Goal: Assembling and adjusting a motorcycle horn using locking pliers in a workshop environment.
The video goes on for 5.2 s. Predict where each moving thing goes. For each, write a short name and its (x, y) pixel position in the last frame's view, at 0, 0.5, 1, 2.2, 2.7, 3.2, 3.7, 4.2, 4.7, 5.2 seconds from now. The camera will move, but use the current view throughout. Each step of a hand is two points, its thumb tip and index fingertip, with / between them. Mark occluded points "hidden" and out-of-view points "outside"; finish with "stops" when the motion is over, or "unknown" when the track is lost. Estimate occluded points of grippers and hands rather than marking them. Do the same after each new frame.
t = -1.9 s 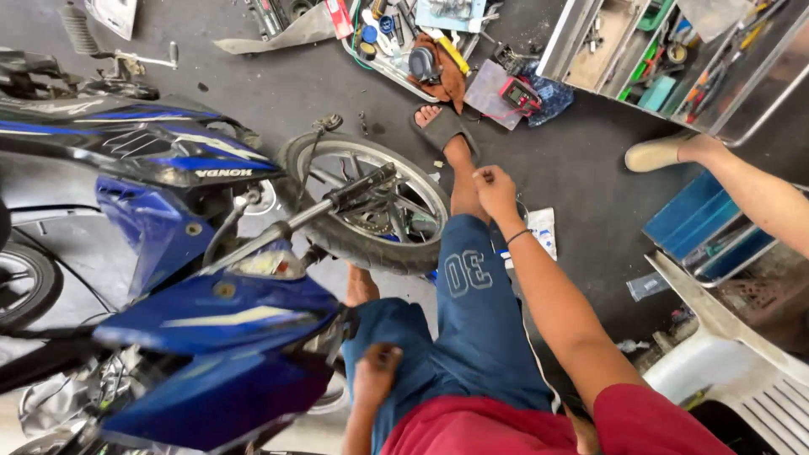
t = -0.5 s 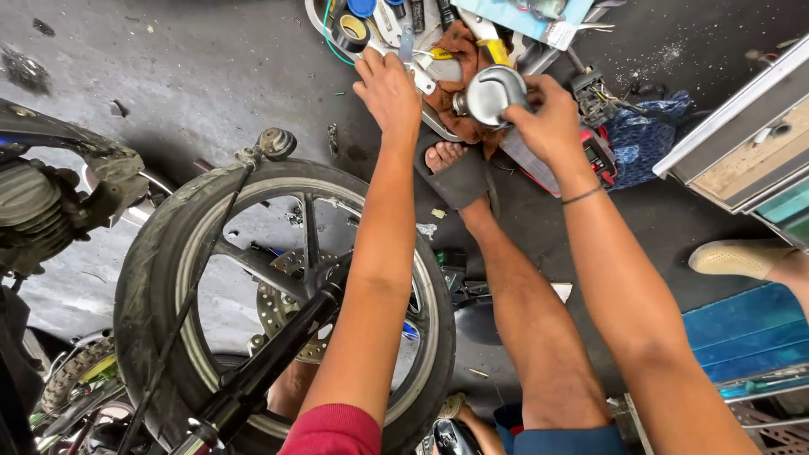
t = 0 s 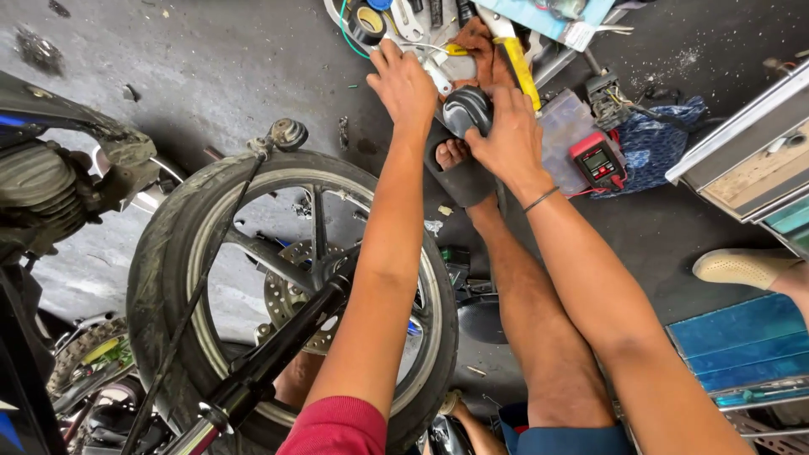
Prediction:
red and black snail horn: (466, 112) (471, 95) (480, 77) (476, 306) hidden hidden hidden hidden hidden hidden
flat metal mounting bracket: hidden hidden hidden (569, 248) (526, 430) outside outside outside outside outside
flat metal mounting bracket: (437, 76) (407, 56) (433, 81) outside outside outside outside outside outside outside
left hand: (418, 71)/(407, 71) (413, 76)/(411, 43) (429, 124)/(439, 71) outside outside outside outside outside outside outside
right hand: (477, 131)/(487, 99) (479, 115)/(491, 78) (483, 102)/(504, 73) (554, 259)/(571, 239) outside outside outside outside outside outside

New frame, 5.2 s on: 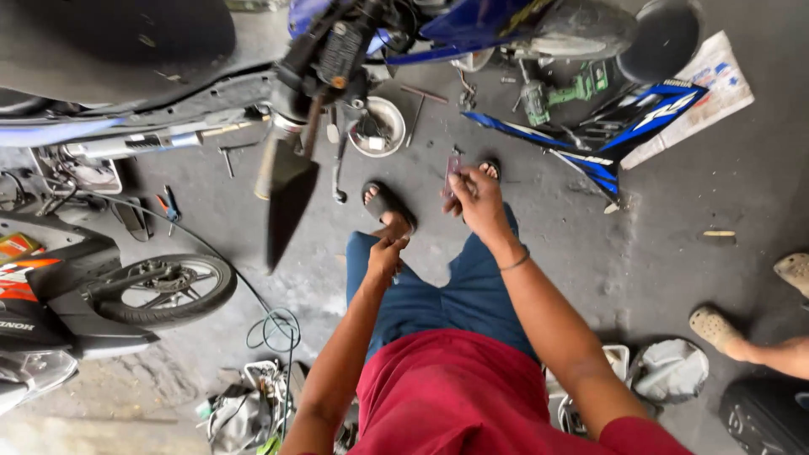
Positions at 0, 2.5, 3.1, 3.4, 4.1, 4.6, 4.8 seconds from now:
red and black snail horn: hidden hidden hidden (639, 99) (604, 93) (606, 97) (611, 100)
flat metal mounting bracket: (451, 176) hidden hidden hidden (572, 107) (583, 105) (587, 102)
flat metal mounting bracket: (398, 263) hidden (395, 117) (418, 120) stops
round steel bowl: (375, 126) (375, 126) (375, 126) (386, 113) (408, 118) stops
left hand: (406, 235)/(406, 249) (362, 193)/(362, 213) (398, 115)/(392, 116) (406, 119)/(402, 115) (438, 131)/(434, 131) (569, 92)/(566, 76) (564, 69)/(569, 56)

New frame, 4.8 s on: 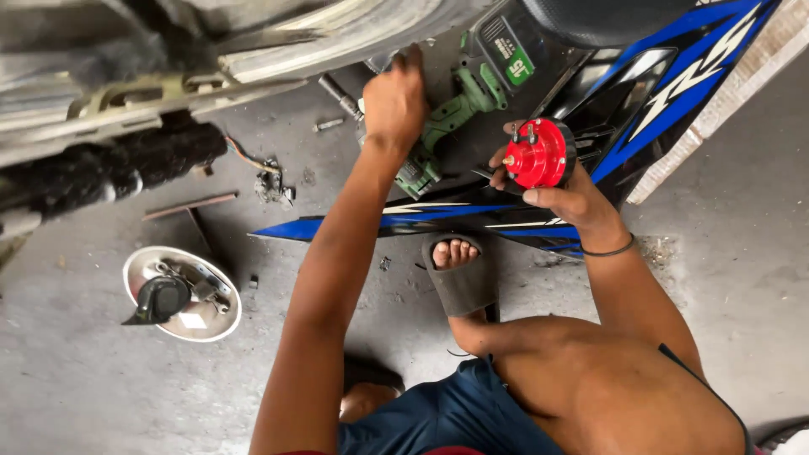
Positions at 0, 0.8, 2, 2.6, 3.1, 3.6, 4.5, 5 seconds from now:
red and black snail horn: (540, 154) (533, 151) (524, 154) (339, 282) (233, 340) (163, 323) (145, 326) (169, 295)
small clear plastic bag: (380, 62) hidden hidden (303, 255) (234, 324) (183, 324) (172, 320) (170, 316)
left hand: (423, 94)/(420, 63) (400, 88)/(392, 95) (381, 80)/(390, 67) (282, 260)/(278, 252) (236, 285)/(257, 282) (188, 287)/(206, 289) (205, 294)/(209, 288) (180, 317)/(179, 311)
right hand: (528, 194)/(509, 131) (529, 194)/(501, 130) (520, 194)/(488, 133) (357, 322)/(322, 279) (249, 379)/(251, 328) (189, 353)/(184, 322) (180, 347)/(157, 331) (191, 316)/(184, 293)

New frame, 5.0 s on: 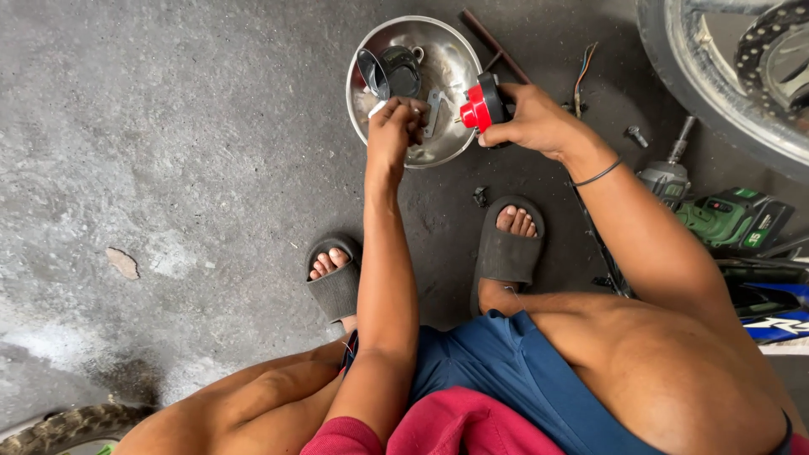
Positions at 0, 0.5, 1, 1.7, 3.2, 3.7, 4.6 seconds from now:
red and black snail horn: (484, 105) (520, 184) (530, 165) (585, 150) (644, 166) (641, 168) (611, 176)
flat metal mounting bracket: hidden hidden hidden (562, 191) (616, 148) (603, 152) (569, 164)
small clear plastic bag: (421, 109) (456, 91) (479, 81) (489, 86) stops
left hand: (414, 117)/(425, 113) (411, 104)/(425, 106) (462, 94)/(487, 97) (527, 112)/(543, 116) (592, 170)/(588, 146) (562, 188)/(564, 156) (525, 135)/(519, 127)
right hand: (482, 141)/(480, 115) (507, 217)/(507, 194) (511, 211)/(508, 150) (597, 184)/(546, 133) (655, 224)/(620, 122) (697, 230)/(619, 135) (639, 213)/(606, 144)

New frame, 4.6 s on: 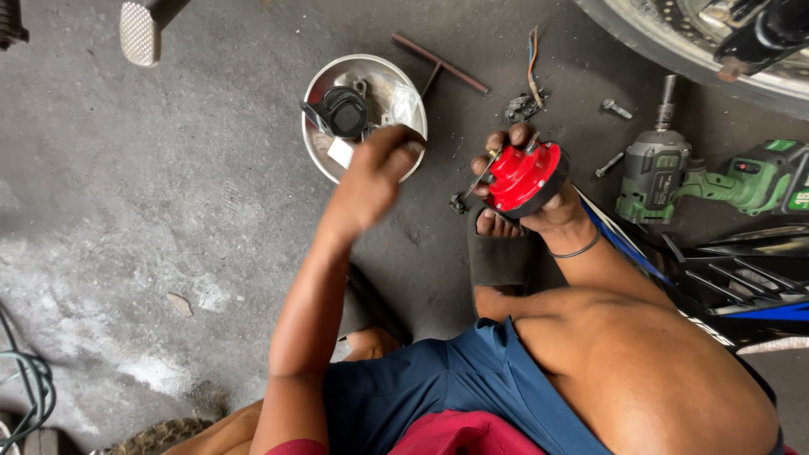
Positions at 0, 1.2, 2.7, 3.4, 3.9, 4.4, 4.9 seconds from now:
red and black snail horn: (526, 178) (505, 178) (500, 179) (505, 177) (506, 179) (509, 181) (511, 187)
flat metal mounting bracket: (480, 174) (472, 183) (470, 183) (473, 181) (474, 183) (475, 187) (474, 194)
left hand: (423, 157)/(423, 149) (455, 161)/(450, 149) (470, 165)/(470, 156) (467, 159)/(467, 156) (477, 169)/(475, 156) (471, 166)/(471, 156) (473, 169)/(471, 162)
right hand: (557, 213)/(519, 145) (533, 199)/(493, 148) (530, 199)/(486, 159) (534, 195)/(493, 155) (537, 194)/(491, 156) (542, 198)/(493, 154) (549, 200)/(491, 156)

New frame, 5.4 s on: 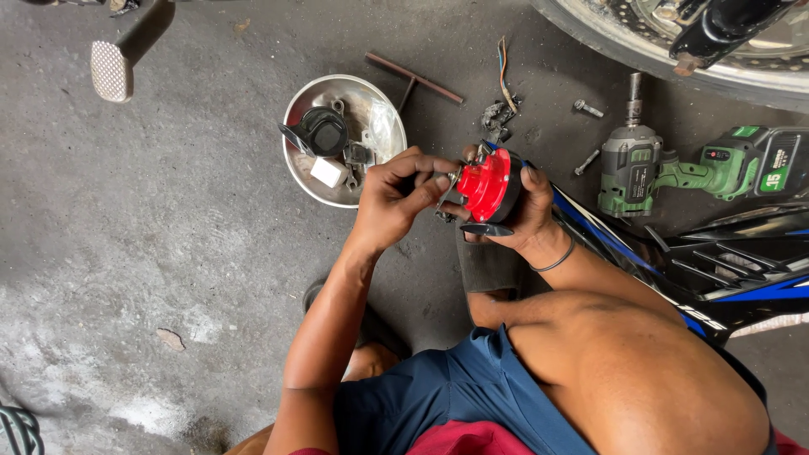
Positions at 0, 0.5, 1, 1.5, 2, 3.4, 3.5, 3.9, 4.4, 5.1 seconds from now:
red and black snail horn: (489, 187) (490, 181) (485, 184) (479, 188) (476, 188) (418, 155) (390, 148) (345, 113) (338, 126) (338, 126)
red and black snail horn: (319, 131) (319, 131) (319, 131) (319, 131) (319, 131) (308, 136) (309, 138) (269, 132) (205, 152) (461, 159)
flat metal mounting bracket: (446, 192) (451, 173) (446, 178) (439, 185) (438, 186) (386, 178) (368, 166) hidden hidden hidden
left hand: (450, 181)/(454, 167) (453, 176)/(453, 157) (448, 181)/(449, 163) (445, 192)/(443, 172) (439, 193)/(437, 176) (334, 156)/(279, 116) (332, 160)/(284, 118) (308, 152)/(268, 132) (277, 169)/(230, 148) (379, 164)/(372, 176)
right hand: (531, 178)/(468, 159) (525, 167)/(479, 152) (522, 172)/(475, 146) (515, 180)/(468, 156) (509, 182)/(464, 158) (421, 130)/(399, 141) (380, 124)/(374, 138) (329, 136)/(341, 94) (338, 121)/(319, 91) (496, 148)/(444, 130)

